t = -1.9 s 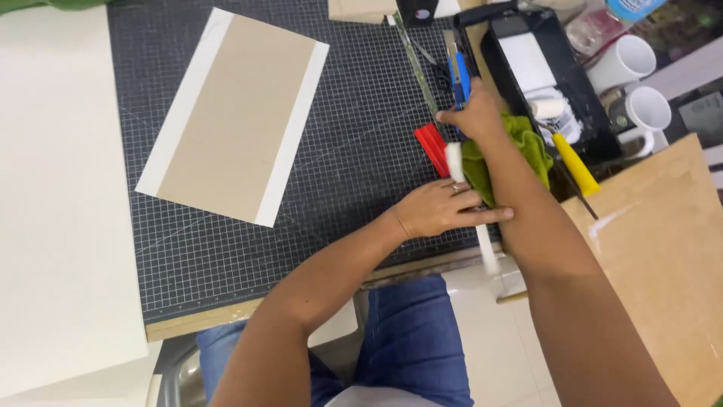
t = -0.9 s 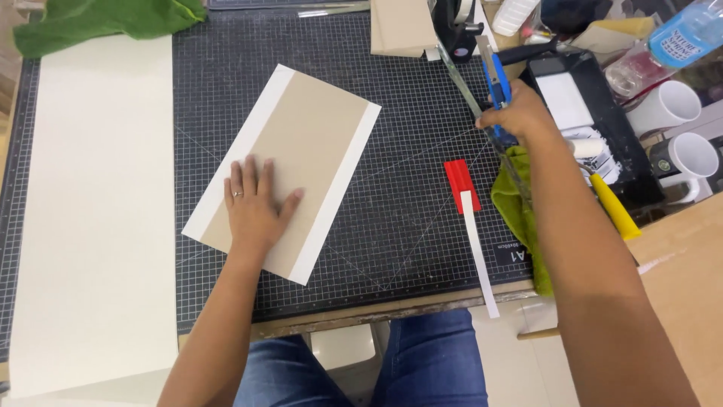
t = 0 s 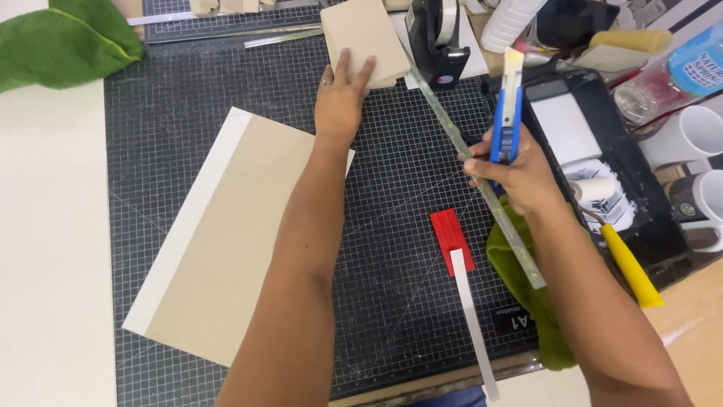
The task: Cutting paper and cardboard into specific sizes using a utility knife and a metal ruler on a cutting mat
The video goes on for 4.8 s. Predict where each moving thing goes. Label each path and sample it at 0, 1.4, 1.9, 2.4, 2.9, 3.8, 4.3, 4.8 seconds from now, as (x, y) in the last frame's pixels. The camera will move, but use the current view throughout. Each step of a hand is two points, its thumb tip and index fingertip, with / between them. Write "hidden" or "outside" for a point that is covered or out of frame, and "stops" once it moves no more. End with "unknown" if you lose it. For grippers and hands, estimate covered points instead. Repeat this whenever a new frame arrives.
cardboard panel with two white paper edges: (237, 243) (237, 243) (237, 243) (237, 243) (244, 236) (260, 262) stops
blue utility knife: (508, 111) (496, 157) (484, 174) (558, 176) (501, 266) (401, 296) (375, 294) (419, 387)
L-shaped metal ruler: (461, 147) (429, 154) (413, 141) (477, 122) (405, 188) (345, 283) (331, 281) (330, 269)
stack of small cardboard pieces: (365, 41) (357, 58) (346, 55) (372, 57) (379, 90) stops
left hand: (363, 88)/(371, 59) (358, 118)/(356, 78) (359, 61)/(332, 58) (368, 48)/(345, 36) (255, 255)/(217, 218) (340, 290)/(327, 252) (338, 243)/(322, 201) (340, 248)/(319, 199)
right hand: (467, 168)/(487, 140) (440, 195)/(464, 177) (428, 204)/(451, 188) (479, 195)/(511, 180) (441, 298)/(467, 280) (365, 334)/(393, 310) (353, 336)/(374, 310) outside

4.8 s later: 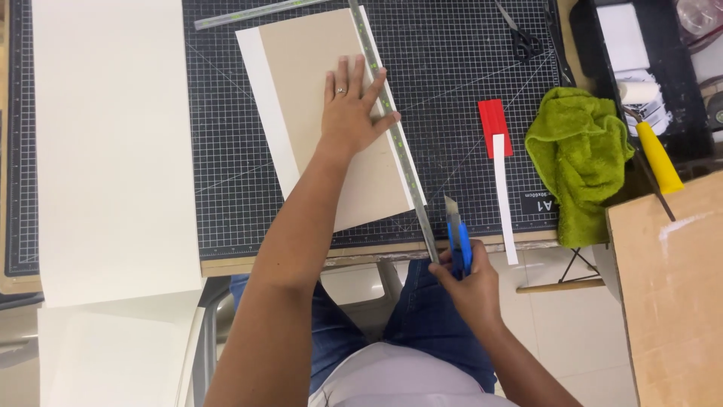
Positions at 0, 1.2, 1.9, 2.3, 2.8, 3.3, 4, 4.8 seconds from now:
blue utility knife: (458, 237) (445, 165) (393, 45) (396, 48) (369, 28) (366, 30) (395, 121) (407, 163)
L-shaped metal ruler: (393, 124) (391, 133) (390, 132) (390, 132) (390, 130) (388, 127) (392, 135) (393, 141)
left hand: (400, 114)/(383, 68) (389, 114)/(372, 74) (382, 99)/(359, 37) (380, 102)/(358, 38) (378, 101)/(357, 33) (377, 101)/(359, 32) (379, 103)/(358, 33) (392, 144)/(376, 86)
right hand: (432, 266)/(451, 256) (436, 184)/(450, 164) (392, 47)/(395, 15) (395, 56)/(400, 17) (375, 48)/(371, 10) (371, 48)/(367, 13) (400, 147)/(397, 110) (411, 189)/(411, 153)

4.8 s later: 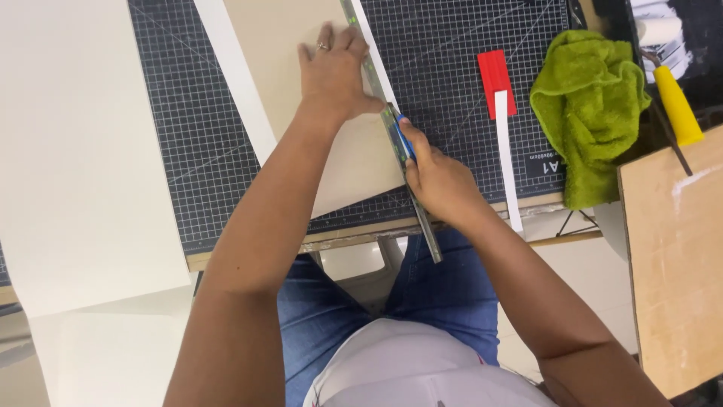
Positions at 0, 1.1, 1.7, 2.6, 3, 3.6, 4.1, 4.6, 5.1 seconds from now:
cardboard panel with two white paper edges: (307, 74) (307, 74) (307, 74) (307, 74) (290, 157) (276, 183) (306, 102) (301, 99) (300, 97)
blue utility knife: (402, 133) (426, 92) (461, 222) (470, 148) (326, 247) (476, 103) (481, 129) (494, 209) (434, 182)
L-shaped metal ruler: (384, 107) (377, 97) (378, 102) (407, 72) (396, 72) (396, 72) (383, 47) (393, 91) (351, 96)
white paper strip: hidden (401, 38) (470, 60) stops
left hand: (384, 112)/(360, 44) (356, 91)/(338, 53) (395, 209)/(371, 158) (335, 283)/(324, 264) (298, 284)/(290, 272) (153, 161)/(150, 122) (366, 109)/(334, 63) (358, 109)/(336, 64) (368, 101)/(344, 48)
right hand: (408, 162)/(405, 121) (426, 120)/(428, 72) (433, 256)/(444, 239) (444, 174)/(464, 153) (341, 264)/(337, 237) (459, 151)/(478, 125) (461, 174)/(485, 148) (458, 239)/(491, 223) (407, 223)/(425, 197)

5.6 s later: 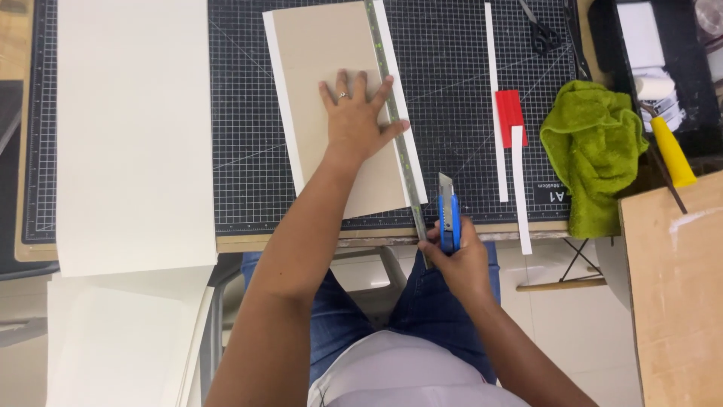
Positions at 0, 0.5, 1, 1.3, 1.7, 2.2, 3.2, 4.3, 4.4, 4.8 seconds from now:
blue utility knife: (448, 215) (461, 206) (413, 72) (404, 48) (391, 29) (384, 26) (402, 134) (427, 239) (431, 251) (422, 148)
L-shaped metal ruler: (393, 113) (393, 121) (389, 113) (388, 109) (389, 110) (389, 109) (390, 119) (395, 129) (396, 127) (389, 121)
left hand: (409, 123)/(391, 76) (404, 126)/(391, 80) (390, 106)/(380, 67) (391, 104)/(386, 55) (390, 105)/(382, 60) (387, 109)/(380, 62) (384, 114)/(377, 60) (397, 150)/(387, 89) (396, 150)/(386, 90) (391, 150)/(384, 94)
right hand: (421, 244)/(438, 226) (432, 230)/(449, 217) (409, 94)/(429, 52) (402, 62)/(414, 26) (392, 50)/(399, 14) (386, 44)/(389, 10) (404, 162)/(408, 127) (428, 278)/(434, 240) (436, 279)/(438, 241) (420, 171)/(426, 136)

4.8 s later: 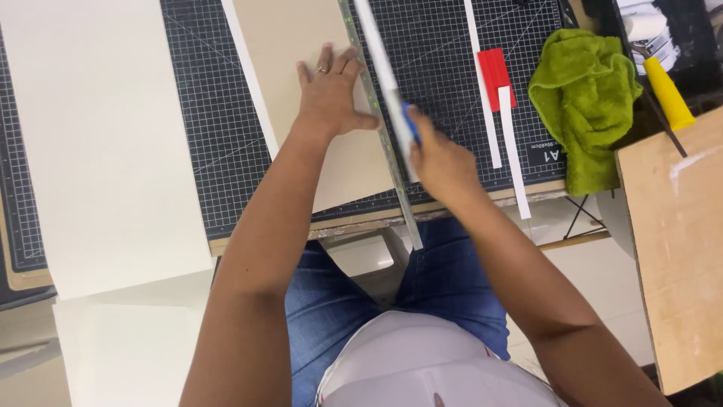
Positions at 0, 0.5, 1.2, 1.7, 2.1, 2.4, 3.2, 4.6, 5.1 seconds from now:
cardboard panel with two white paper edges: (311, 85) (311, 85) (311, 106) (307, 108) (292, 178) (116, 174) (86, 171) stops
blue utility knife: (409, 120) (459, 197) (558, 201) (333, 188) (386, 219) (447, 188) (505, 135) (501, 124) (497, 113)
L-shaped metal ruler: (372, 96) (372, 102) (453, 61) (450, 73) stops
white paper strip: (386, 77) (487, 72) stops
large white sheet with cardboard panels: (130, 348) (130, 348) (130, 348) (130, 348) (130, 348) (130, 348) (130, 348) (143, 406) outside
left hand: (378, 126)/(363, 68) (355, 155)/(336, 128) (331, 231)/(310, 204) (294, 256)/(274, 252) (270, 260)/(263, 258) (74, 251)/(73, 253) (212, 301)/(181, 298) outside/(195, 385) outside
right hand: (409, 144)/(411, 106) (430, 227)/(446, 221) (525, 212)/(555, 216) (339, 207)/(345, 176) (369, 247)/(377, 226) (426, 203)/(436, 193) (482, 146)/(504, 139) (478, 144)/(496, 132) (477, 137)/(494, 127)

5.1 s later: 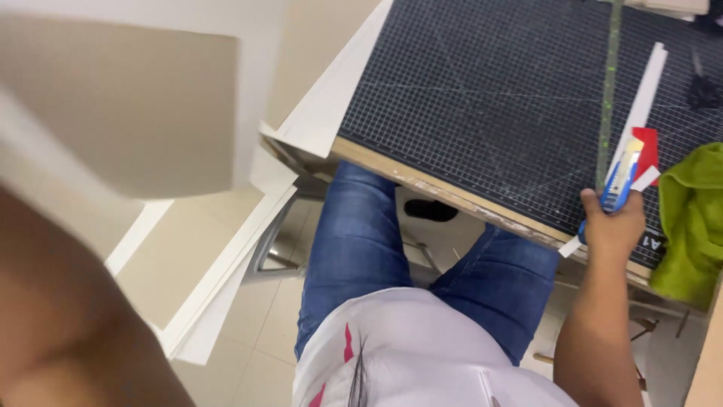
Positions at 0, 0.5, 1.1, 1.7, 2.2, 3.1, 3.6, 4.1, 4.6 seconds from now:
blue utility knife: (619, 181) (627, 192) (582, 149) (531, 77) (522, 79) (516, 149) (525, 201) (494, 43) (486, 159)
large white sheet with cardboard panels: (130, 107) (441, 82) (447, 85) (436, 86) (436, 86) (436, 86) (436, 86) (439, 91) (411, 159)
left hand: (58, 44)/(44, 55) outside (483, 128)/(485, 97) (505, 97)/(503, 76) (505, 96)/(503, 74) (502, 93)/(503, 71) (501, 92)/(502, 73) (409, 207)/(398, 192) (407, 204)/(399, 200)
right hand: (588, 192)/(608, 192) (597, 196)/(618, 206) (566, 161)/(587, 148) (523, 96)/(535, 69) (517, 100)/(527, 71) (509, 176)/(519, 144) (517, 221)/(527, 188) (495, 72)/(504, 38) (487, 183)/(499, 168)

